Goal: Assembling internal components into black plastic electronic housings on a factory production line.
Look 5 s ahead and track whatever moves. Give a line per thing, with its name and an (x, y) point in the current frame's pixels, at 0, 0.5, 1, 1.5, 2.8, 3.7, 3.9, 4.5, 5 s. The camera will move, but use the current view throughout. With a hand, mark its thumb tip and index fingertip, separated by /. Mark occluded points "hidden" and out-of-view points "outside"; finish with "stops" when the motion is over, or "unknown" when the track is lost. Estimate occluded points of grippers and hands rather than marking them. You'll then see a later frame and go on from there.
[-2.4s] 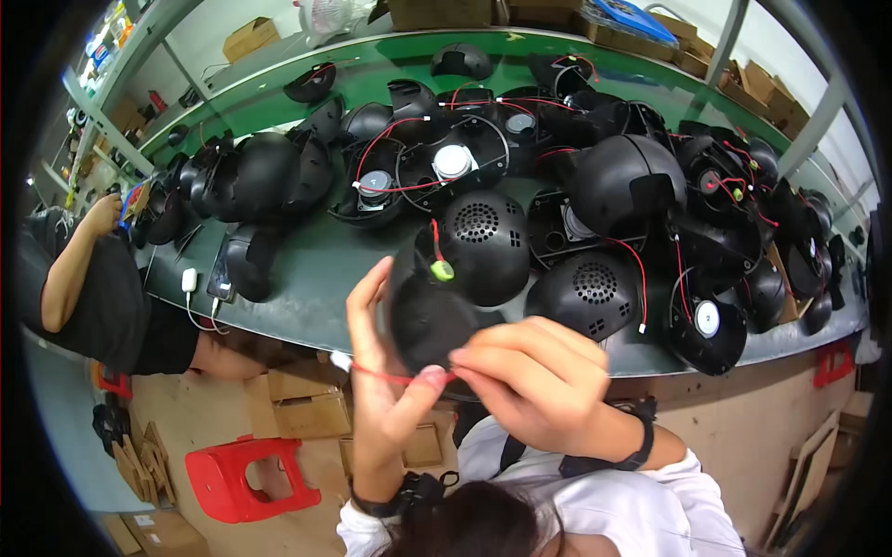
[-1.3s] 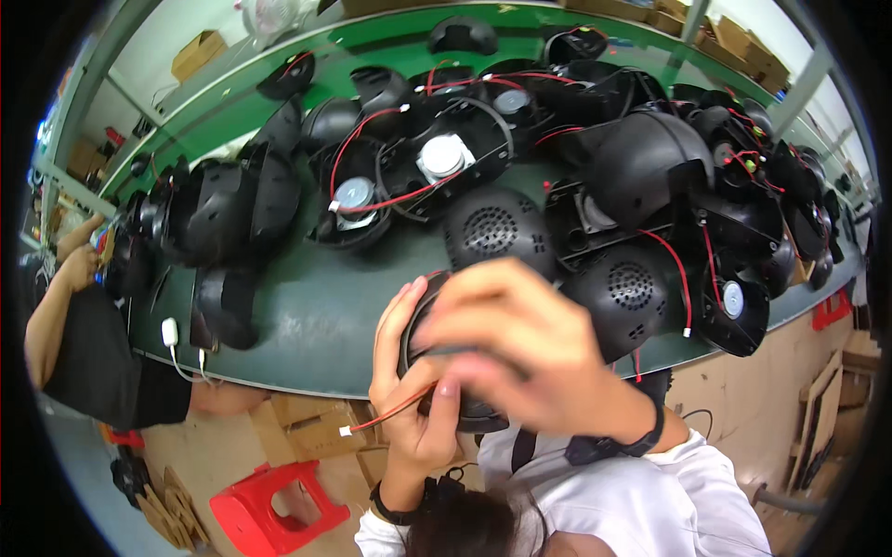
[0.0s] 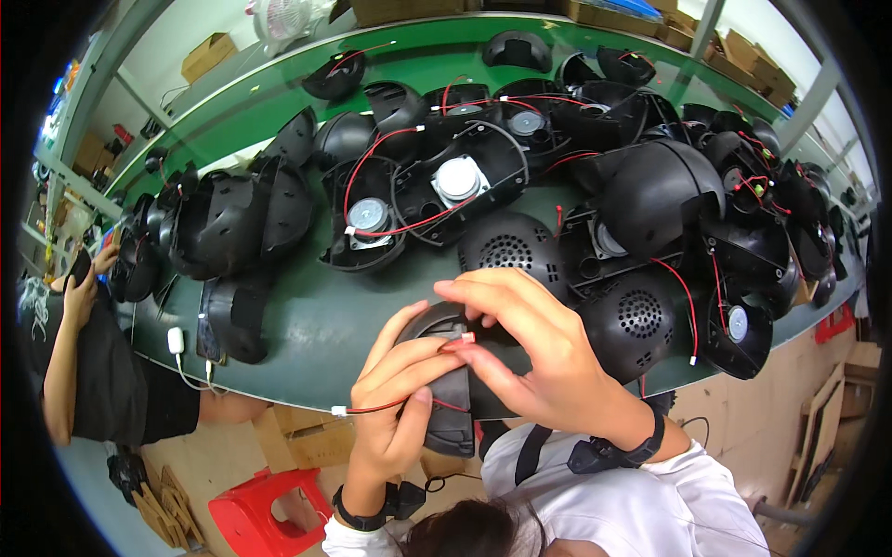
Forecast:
black housing half with speaker and wires: (440, 379) (415, 369) (390, 368) (370, 398) (367, 380) (394, 408) (414, 423) (365, 377) (419, 400)
black domed housing cover: (661, 195) (661, 195) (714, 130) (456, 369) (445, 360) (417, 340) (417, 348) (399, 361) (425, 331)
left hand: (428, 386)/(460, 352) (399, 387)/(419, 337) (367, 387)/(385, 332) (360, 415)/(378, 360) (347, 394)/(387, 350) (441, 437)/(329, 341) (431, 460)/(358, 337) (335, 425)/(320, 336) (358, 417)/(359, 296)
right hand: (467, 353)/(451, 294) (640, 297)/(643, 205) (709, 210)/(709, 91) (431, 382)/(431, 299) (444, 296)/(398, 280) (453, 320)/(417, 271) (467, 302)/(404, 287) (400, 330)/(374, 320) (480, 328)/(443, 281)

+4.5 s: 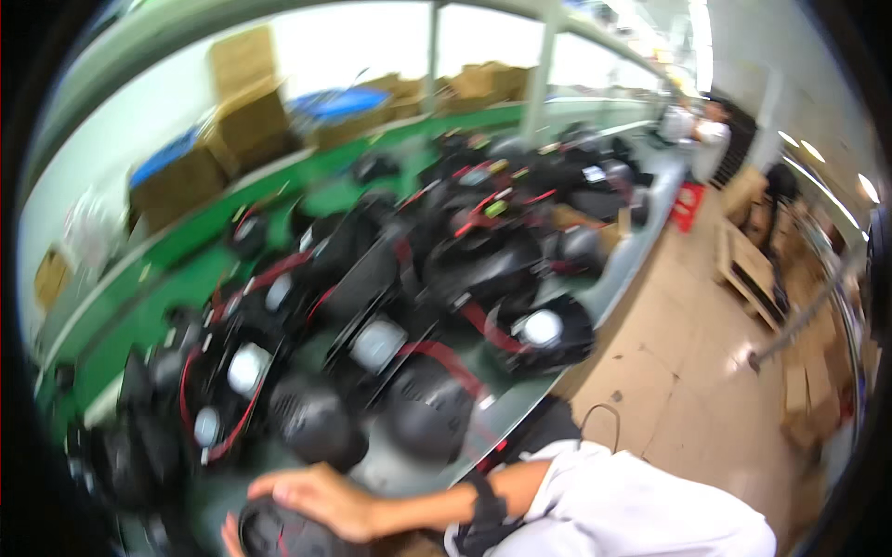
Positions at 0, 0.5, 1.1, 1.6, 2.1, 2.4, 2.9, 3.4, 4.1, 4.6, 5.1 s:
black housing half with speaker and wires: (279, 536) (258, 534) (241, 553) outside (417, 306) (367, 303) (395, 86) (408, 133) (482, 61) stops
black domed housing cover: (300, 515) (258, 494) (242, 521) (282, 544) (305, 404) (273, 382) (375, 107) (408, 155) (472, 84) stops
black housing half with speaker and wires: (247, 230) (247, 230) (247, 230) (247, 230) (247, 230) (247, 230) (247, 230) (247, 230) (247, 230) (377, 183) (354, 195)
black housing half with speaker and wires: (511, 132) (511, 132) (511, 132) (511, 132) (511, 132) (511, 132) (511, 132) (511, 132) (511, 132) (529, 135) (526, 137)
left hand: outside/(235, 520) outside/(239, 478) outside/(256, 499) outside/(244, 509) (171, 478)/(219, 335) (267, 524)/(219, 370) (415, 420)/(294, 350) (263, 448)/(215, 414) (363, 177)/(312, 178) (395, 200)/(340, 200) (368, 193)/(334, 210)
right hand: (275, 492)/(259, 492) (318, 465)/(284, 441) (315, 461)/(284, 460) outside/(277, 477) (451, 473)/(342, 231) (441, 487)/(311, 227) (410, 129)/(371, 78) (390, 168)/(407, 126) (568, 128)/(558, 119) (541, 154)/(522, 131) (550, 155)/(534, 136)

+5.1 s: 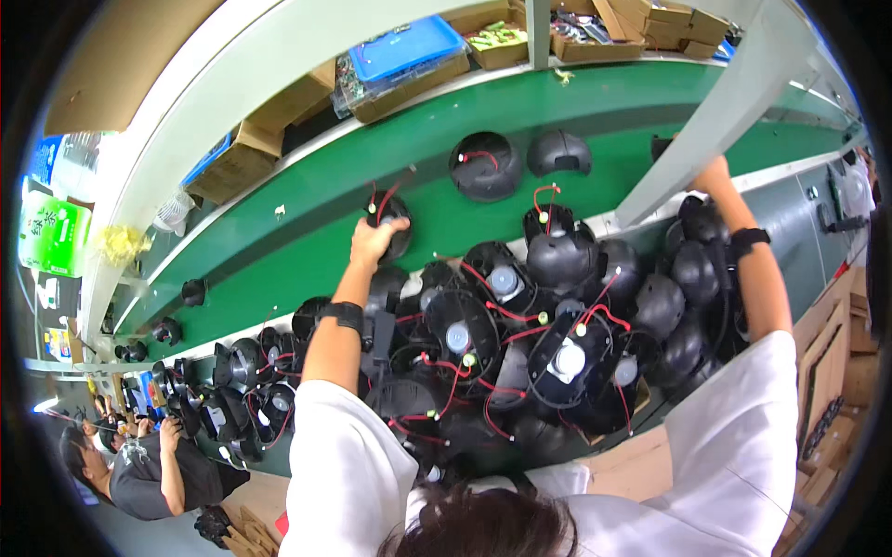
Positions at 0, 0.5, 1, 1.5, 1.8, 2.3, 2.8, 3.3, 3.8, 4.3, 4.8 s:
black housing half with speaker and wires: (389, 223) (326, 363) (406, 407) (464, 438) (482, 429) (488, 439) (517, 505) (520, 454) (538, 537) (535, 500) (549, 486)
black housing half with speaker and wires: (669, 150) (666, 375) (480, 421) hidden hidden hidden hidden hidden (480, 420) stops
left hand: (406, 219)/(379, 217) (295, 339)/(353, 329) (362, 403)/(399, 371) (446, 449)/(434, 364) (468, 467)/(450, 356) (505, 441)/(493, 359) (539, 496)/(558, 419) (524, 468)/(533, 378) (541, 537)/(570, 495) (550, 484)/(581, 436) (555, 469)/(576, 419)
right hand: (694, 184)/(687, 145) (692, 380)/(669, 340) (512, 416)/(468, 401) (504, 447)/(500, 431) (513, 444)/(518, 434) (527, 475)/(535, 474) (508, 485)/(501, 464) (611, 470)/(623, 464) (520, 516)/(517, 512) (577, 477)/(586, 418) (565, 482)/(574, 432)

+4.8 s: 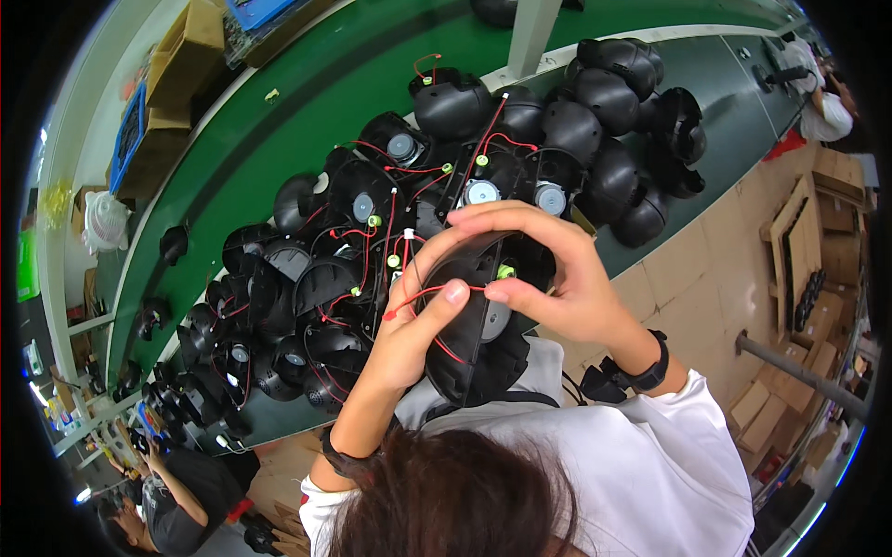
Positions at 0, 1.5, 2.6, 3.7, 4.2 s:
black housing half with speaker and wires: (477, 317) (461, 264) (465, 277) (593, 315) (615, 257)
black domed housing cover: (638, 216) (643, 223) (553, 278) (625, 335) (646, 255)
left hand: (466, 286)/(476, 233) (440, 236)/(428, 192) (471, 272)/(450, 206) (601, 311)/(605, 274) (619, 245)/(604, 224)
right hand: (486, 298)/(465, 231) (652, 220)/(670, 231) (543, 310)/(544, 205) (609, 345)/(641, 286) (640, 259)/(638, 213)

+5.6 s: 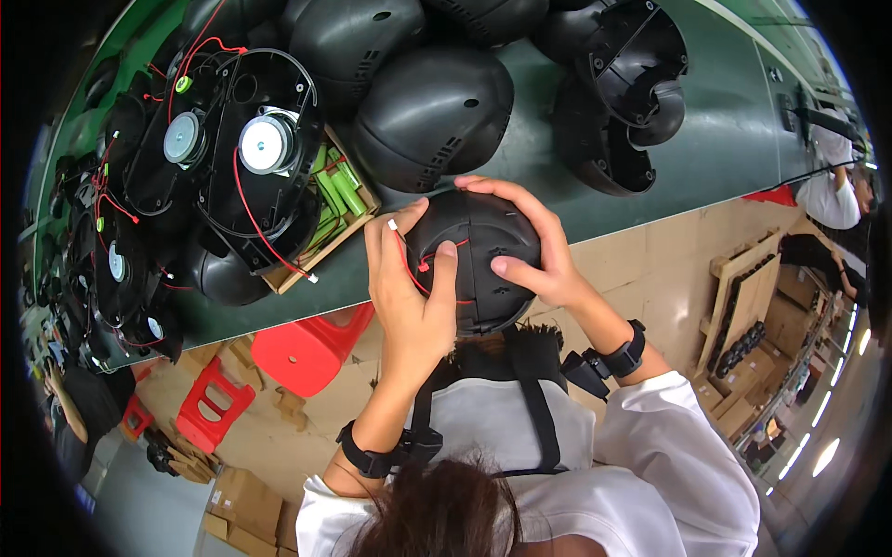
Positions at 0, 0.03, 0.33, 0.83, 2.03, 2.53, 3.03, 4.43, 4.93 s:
black housing half with speaker and wires: (439, 262) (439, 262) (436, 262) (436, 263) (398, 309) (418, 298) (360, 306) (384, 281) (392, 290)
black domed housing cover: (505, 258) (504, 257) (503, 257) (502, 255) (540, 199) stops
black domed housing cover: (355, 45) (355, 45) (355, 45) (355, 45) (355, 45) outside (446, 278) (443, 271) (456, 276)
left hand: (446, 245)/(423, 208) (447, 244)/(423, 208) (443, 245)/(424, 206) (440, 248)/(421, 208) (382, 289)/(364, 251) (419, 272)/(410, 232) (365, 296)/(346, 261) (386, 261)/(366, 224) (395, 272)/(373, 235)
right hand: (492, 261)/(477, 188) (495, 260)/(477, 188) (489, 258)/(476, 185) (498, 259)/(472, 186) (376, 35)/outside (472, 11)/outside (506, 302)/(474, 296) (424, 280)/(415, 204) (435, 280)/(416, 204)

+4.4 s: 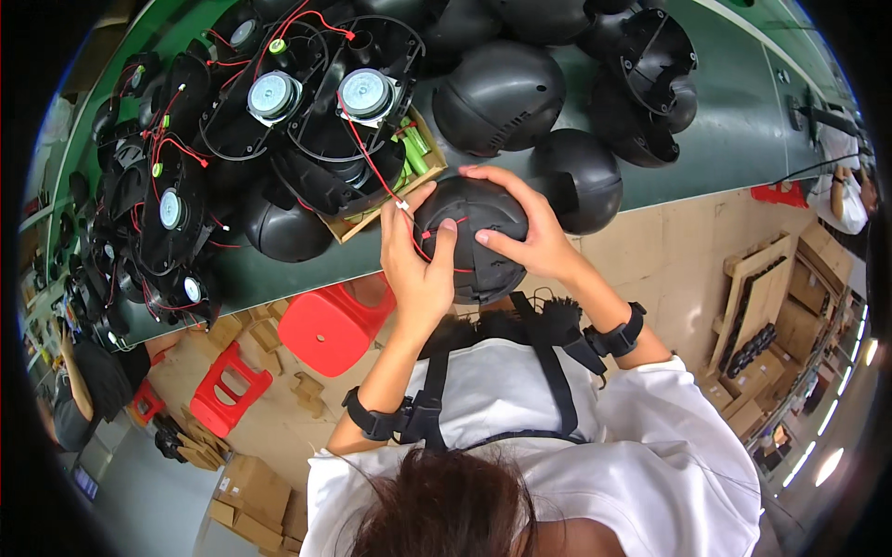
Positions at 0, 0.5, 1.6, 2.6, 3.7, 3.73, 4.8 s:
black housing half with speaker and wires: (443, 240) (450, 248) (445, 245) (720, 326) (512, 325) (500, 315) (163, 221)
black domed housing cover: (495, 234) (505, 237) (499, 234) (754, 348) (648, 340) (633, 309) hidden
left hand: (447, 221)/(429, 187) (454, 231)/(434, 199) (451, 226)/(429, 194) (725, 308)/(757, 245) (534, 290)/(516, 204) (496, 282)/(476, 195) (133, 204)/(158, 156)
right hand: (480, 239)/(473, 172) (490, 240)/(475, 172) (486, 242)/(465, 175) (738, 363)/(763, 243) (629, 336)/(633, 203) (617, 304)/(619, 180) outside

